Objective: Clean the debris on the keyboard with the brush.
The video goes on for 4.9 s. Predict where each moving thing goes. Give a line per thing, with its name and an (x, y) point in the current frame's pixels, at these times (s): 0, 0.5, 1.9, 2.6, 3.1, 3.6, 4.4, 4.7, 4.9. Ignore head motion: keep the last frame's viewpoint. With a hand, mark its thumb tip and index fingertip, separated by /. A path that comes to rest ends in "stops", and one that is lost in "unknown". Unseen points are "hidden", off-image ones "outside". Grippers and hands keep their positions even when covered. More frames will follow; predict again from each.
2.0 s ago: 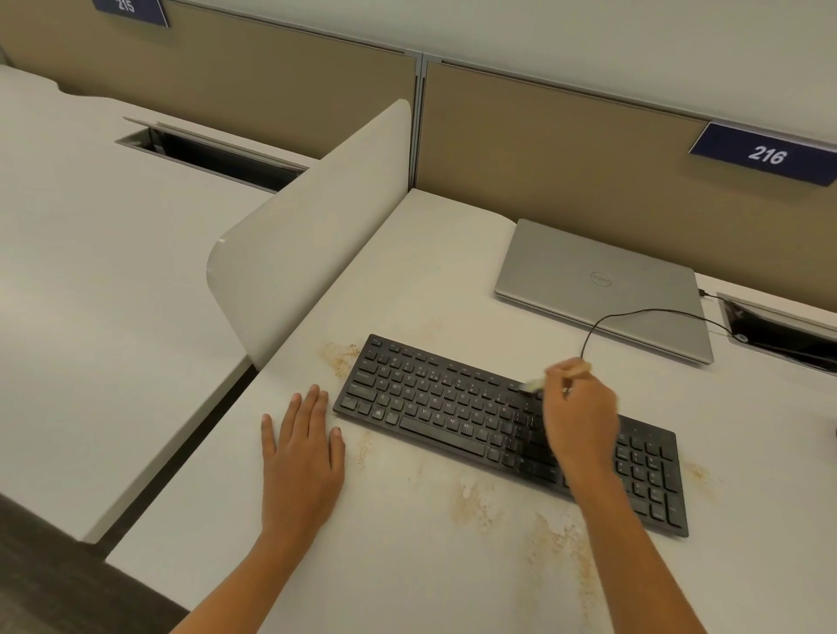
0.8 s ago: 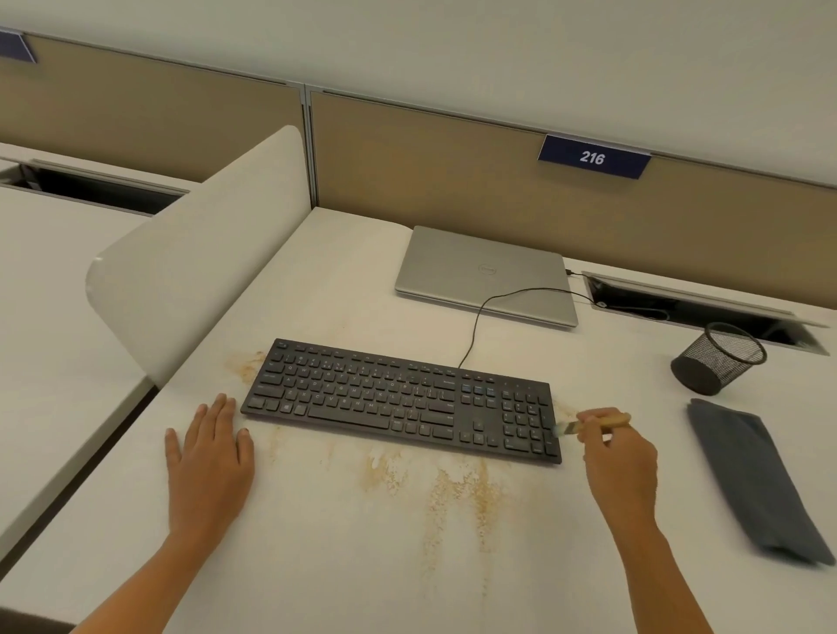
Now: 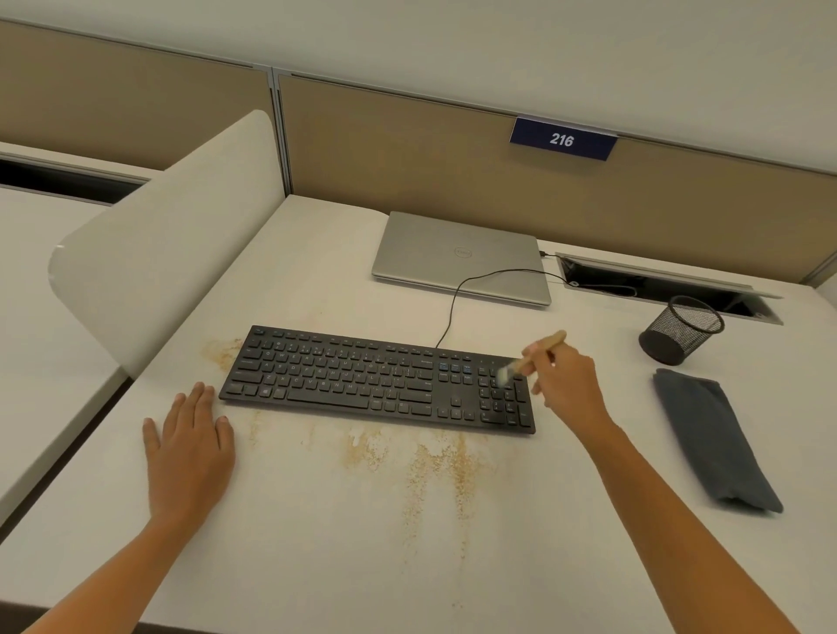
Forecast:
small wooden-handled brush: (531, 358) (525, 351) (554, 390) (447, 374) (468, 378) (456, 400) (431, 367) (423, 326) (409, 329)
right hand: (536, 340)/(521, 353) (535, 338)/(519, 353) (565, 376)/(544, 390) (454, 361)/(436, 373) (472, 360)/(455, 385) (460, 376)/(449, 405) (426, 353)/(407, 368) (420, 319)/(411, 331) (405, 321)/(400, 333)

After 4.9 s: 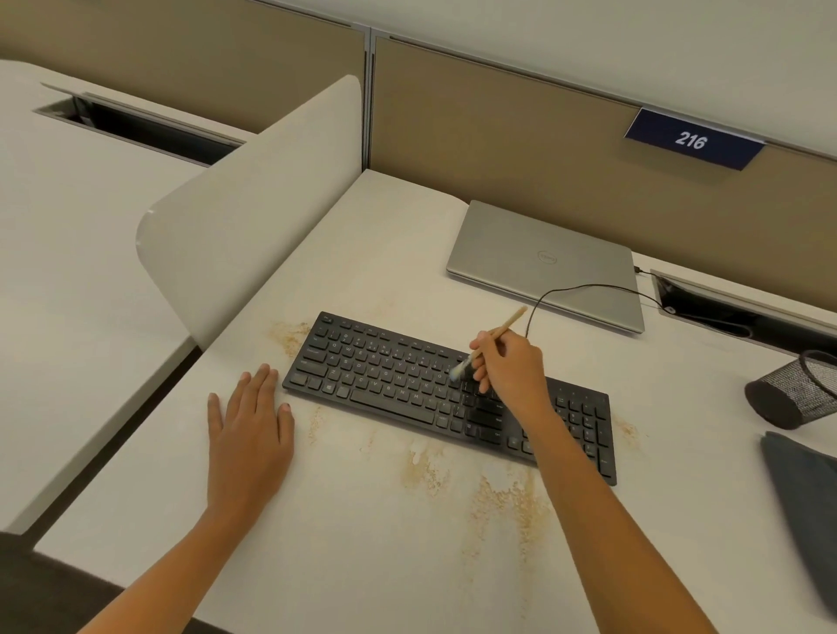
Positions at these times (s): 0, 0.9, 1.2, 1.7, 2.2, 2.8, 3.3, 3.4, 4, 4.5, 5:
small wooden-handled brush: (488, 344) (501, 327) (456, 336) (464, 329) (468, 342) (440, 338) (435, 348) (444, 354) (419, 359) (415, 339) (414, 331)
right hand: (485, 335)/(476, 347) (499, 324)/(486, 337) (449, 330)/(438, 333) (460, 325)/(449, 324) (462, 335)/(446, 342) (436, 332)/(423, 330) (431, 343)/(424, 324) (438, 346)/(429, 332) (412, 351)/(400, 339) (412, 333)/(402, 316) (406, 326)/(393, 316)

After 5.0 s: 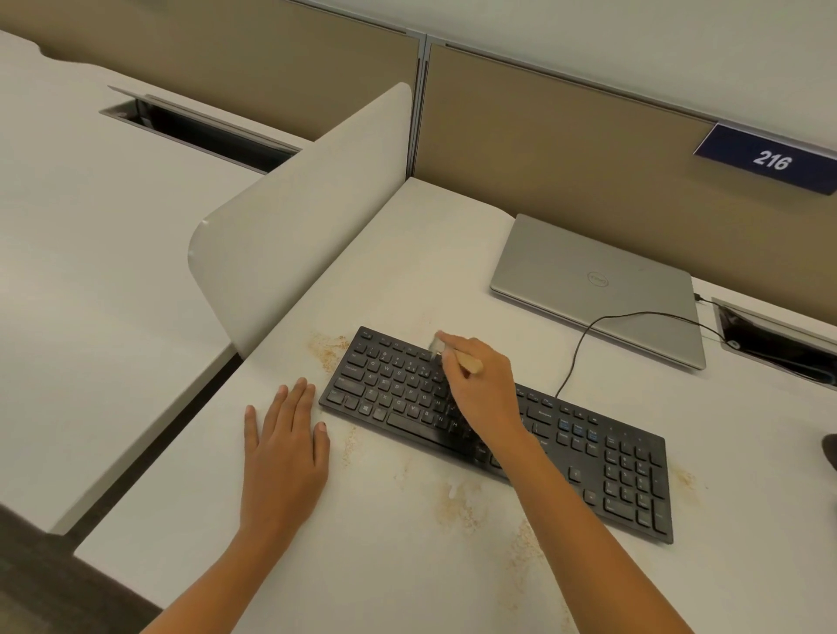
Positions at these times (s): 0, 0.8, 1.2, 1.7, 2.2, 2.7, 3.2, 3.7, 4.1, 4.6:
small wooden-handled brush: (456, 356) (501, 375) (467, 367) (461, 400) (444, 416) (446, 382) (468, 365) (517, 412) (535, 447) (543, 448)
right hand: (448, 350)/(435, 338) (496, 368)/(490, 359) (459, 356)/(448, 376) (451, 394)/(438, 401) (439, 409)/(428, 393) (445, 371)/(436, 358) (464, 361)/(449, 349) (513, 391)/(509, 425) (543, 416)/(520, 438) (535, 432)/(517, 461)

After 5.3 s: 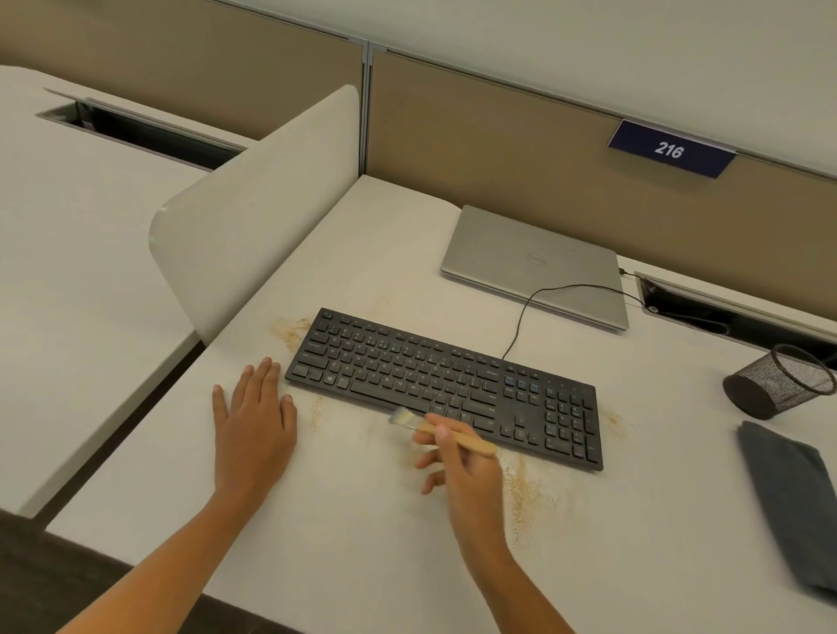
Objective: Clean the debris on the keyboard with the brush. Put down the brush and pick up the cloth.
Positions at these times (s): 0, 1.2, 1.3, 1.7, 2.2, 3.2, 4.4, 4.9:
small wooden-handled brush: (443, 433) (355, 394) (331, 379) (355, 374) (348, 348) (362, 355) (703, 394) (690, 397)
left hand: (281, 398)/(269, 366) (284, 396)/(273, 367) (282, 395)/(271, 366) (279, 399)/(268, 370) (281, 397)/(270, 370) (275, 400)/(268, 371) (463, 447)/(461, 402) (484, 454)/(478, 409)
right hand: (452, 433)/(438, 424) (348, 389)/(337, 382) (326, 376)/(315, 370) (350, 363)/(333, 370) (337, 344)/(323, 361) (362, 348)/(346, 359) (720, 406)/(723, 398) (729, 442)/(752, 423)

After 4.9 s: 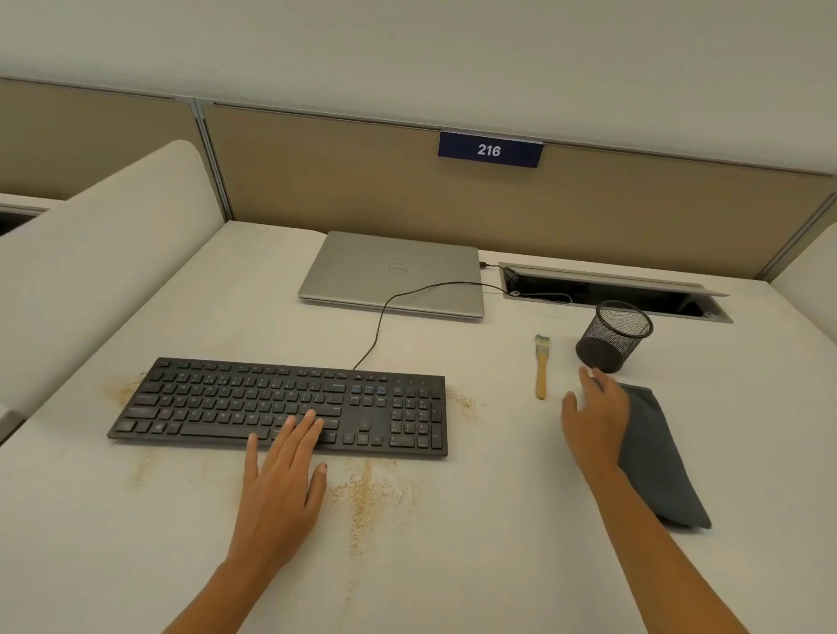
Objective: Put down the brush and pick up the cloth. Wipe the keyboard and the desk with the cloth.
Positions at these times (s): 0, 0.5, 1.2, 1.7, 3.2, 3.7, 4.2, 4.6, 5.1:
dark grey cloth: (657, 454) (642, 446) (411, 407) (258, 389) (205, 421) (416, 420) (435, 425) (433, 438) (449, 447)
left hand: (318, 467)/(316, 424) (298, 466)/(293, 426) (90, 459)/(82, 423) (70, 434)/(73, 405) stops
right hand: (569, 399)/(586, 376) (619, 451)/(631, 406) (365, 404)/(359, 362) (208, 427)/(183, 380) (158, 443)/(133, 409) (348, 411)/(355, 371) (380, 427)/(386, 380) (387, 447)/(379, 397) (402, 439)/(399, 400)

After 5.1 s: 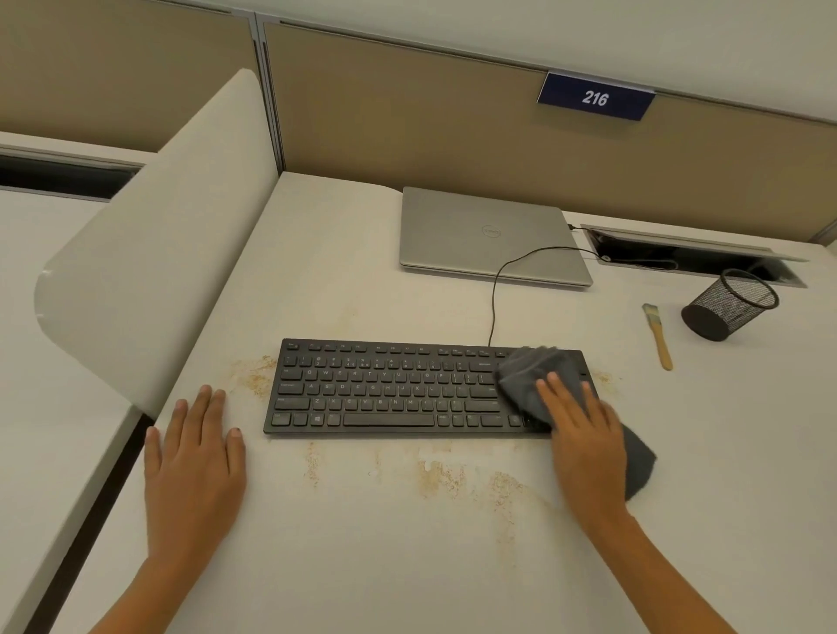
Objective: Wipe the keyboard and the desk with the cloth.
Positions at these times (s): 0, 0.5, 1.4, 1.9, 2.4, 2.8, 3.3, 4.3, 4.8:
dark grey cloth: (573, 418) (493, 378) (527, 380) (457, 380) (378, 405) (555, 409) (689, 501) (560, 396) (351, 379)
black wired keyboard: (435, 388) (435, 388) (435, 388) (435, 388) (435, 388) (435, 388) (426, 389) (414, 325) (411, 295)
left hand: (229, 433)/(210, 396) (232, 432)/(211, 397) (228, 433)/(209, 395) (231, 431)/(211, 396) (219, 444)/(209, 395) (233, 431)/(209, 390) (440, 441)/(435, 354) (451, 367)/(456, 276) (420, 335)/(435, 246)
right hand: (566, 418)/(559, 378) (461, 384)/(462, 341) (517, 381)/(506, 362) (441, 382)/(420, 353) (388, 427)/(350, 404) (556, 420)/(536, 373) (660, 490)/(705, 462) (537, 356)/(544, 358) (316, 348)/(321, 348)

